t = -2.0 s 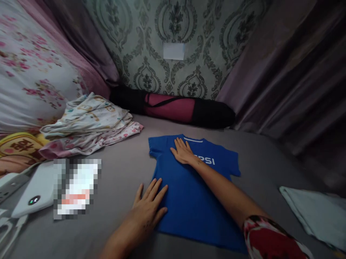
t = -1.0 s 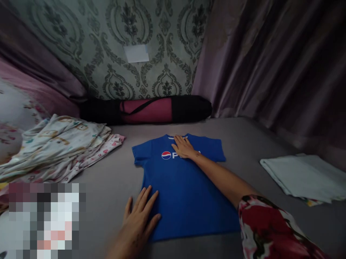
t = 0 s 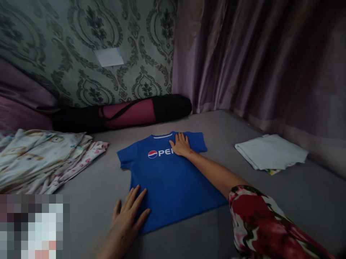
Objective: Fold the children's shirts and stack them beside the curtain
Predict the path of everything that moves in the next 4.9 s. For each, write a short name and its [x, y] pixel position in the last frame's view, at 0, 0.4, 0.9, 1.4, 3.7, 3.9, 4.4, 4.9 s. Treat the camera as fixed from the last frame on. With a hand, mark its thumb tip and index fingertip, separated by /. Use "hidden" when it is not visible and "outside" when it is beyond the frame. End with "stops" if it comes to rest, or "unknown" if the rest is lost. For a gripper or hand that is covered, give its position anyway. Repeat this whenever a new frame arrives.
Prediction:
left hand: [144, 207]/[146, 191] [145, 207]/[145, 190] [146, 208]/[145, 191] [138, 219]/[140, 199] unknown
right hand: [171, 140]/[177, 134] [180, 154]/[180, 145] [205, 195]/[195, 178] [230, 209]/[217, 198] [211, 206]/[205, 203] [209, 207]/[203, 207] [204, 170]/[195, 168] [181, 150]/[181, 142]

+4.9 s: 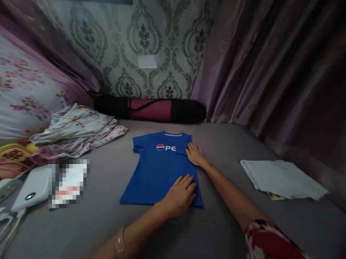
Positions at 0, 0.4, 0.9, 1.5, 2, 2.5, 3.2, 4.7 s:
left hand: [195, 195]/[197, 185] [195, 196]/[198, 185] [194, 191]/[196, 185] [191, 191]/[194, 187] [190, 190]/[194, 186] [193, 190]/[195, 186] [189, 185]/[191, 178] [168, 167]/[169, 165]
right hand: [186, 150]/[188, 144] [185, 140]/[187, 135] [181, 138]/[180, 134] [180, 139]/[175, 136] [191, 145]/[186, 143] [189, 139]/[187, 136] [178, 139]/[184, 135] [177, 146]/[182, 141]

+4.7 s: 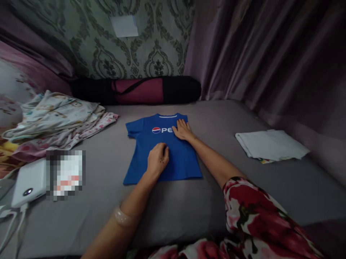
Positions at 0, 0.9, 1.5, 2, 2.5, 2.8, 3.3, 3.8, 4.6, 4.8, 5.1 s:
blue Pepsi children's T-shirt: [164, 145] [164, 145] [164, 145] [159, 151] [158, 149] [159, 147] [163, 149] [169, 149] stops
left hand: [167, 148]/[168, 146] [164, 148]/[164, 146] [142, 157]/[143, 153] [133, 159]/[133, 160] [136, 161]/[135, 164] [136, 160]/[135, 161] [141, 162]/[142, 160] [151, 171]/[156, 165] [153, 171]/[156, 166] [152, 172]/[155, 169] [151, 172]/[154, 171]
right hand: [174, 127]/[178, 121] [179, 165]/[183, 151] [178, 131]/[183, 124] [155, 124]/[154, 127] [125, 129]/[129, 124] [130, 128]/[129, 125] [150, 116]/[152, 118] [161, 121]/[162, 121] [162, 118]/[161, 119] unknown

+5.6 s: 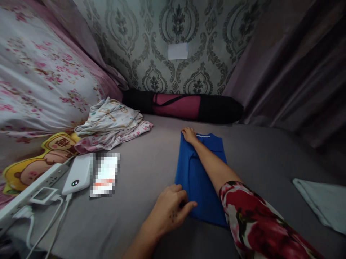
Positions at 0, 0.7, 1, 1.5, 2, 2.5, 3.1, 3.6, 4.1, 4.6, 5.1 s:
left hand: [193, 202]/[186, 206] [194, 202]/[191, 183] [190, 194]/[188, 182] [184, 191]/[186, 181] [183, 189]/[184, 179] [183, 189]/[184, 181] [183, 190]/[184, 182] [183, 190]/[185, 181] [182, 190]/[184, 181] [182, 190]/[184, 181] [174, 182]/[179, 177]
right hand: [184, 130]/[182, 131] [177, 143]/[178, 137] [188, 138]/[187, 133] [200, 141]/[201, 140] [197, 140]/[195, 135] [186, 144]/[182, 143] [183, 146]/[182, 144] [188, 133]/[186, 135] [178, 137]/[182, 132] [180, 139]/[184, 133] [181, 143]/[184, 136]

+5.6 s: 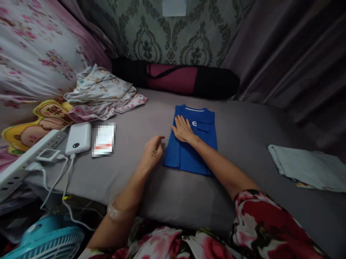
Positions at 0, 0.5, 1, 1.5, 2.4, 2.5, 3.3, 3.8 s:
blue Pepsi children's T-shirt: [192, 139] [192, 139] [192, 139] [192, 139] [192, 139] [192, 139] [195, 138] [194, 131]
left hand: [161, 141]/[166, 138] [161, 140]/[164, 137] [171, 146]/[173, 141] [185, 163]/[182, 147] [186, 163]/[188, 164] [186, 163]/[189, 163] [167, 156]/[176, 152] [172, 138]/[169, 138]
right hand: [172, 126]/[176, 118] [161, 152]/[165, 140] [183, 162]/[179, 150] [201, 159]/[204, 146] [201, 172]/[194, 160] [206, 171]/[195, 159] [223, 166]/[209, 161] [218, 149]/[215, 144]

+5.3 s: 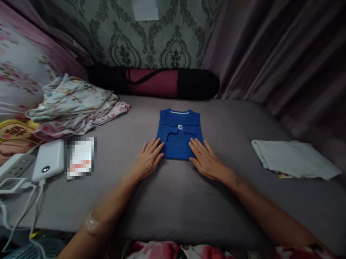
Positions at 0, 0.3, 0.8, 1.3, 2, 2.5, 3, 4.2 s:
left hand: [163, 154]/[165, 143] [162, 155]/[163, 144] [159, 155]/[162, 145] [148, 148]/[154, 141] [142, 147]/[148, 139] [163, 156]/[167, 147] [165, 159]/[166, 145] [168, 160]/[171, 153]
right hand: [190, 159]/[188, 144] [189, 158]/[190, 144] [175, 162]/[179, 146] [161, 161]/[166, 145] [147, 155]/[150, 143] [172, 160]/[173, 146] [184, 156]/[189, 143] [181, 162]/[180, 147]

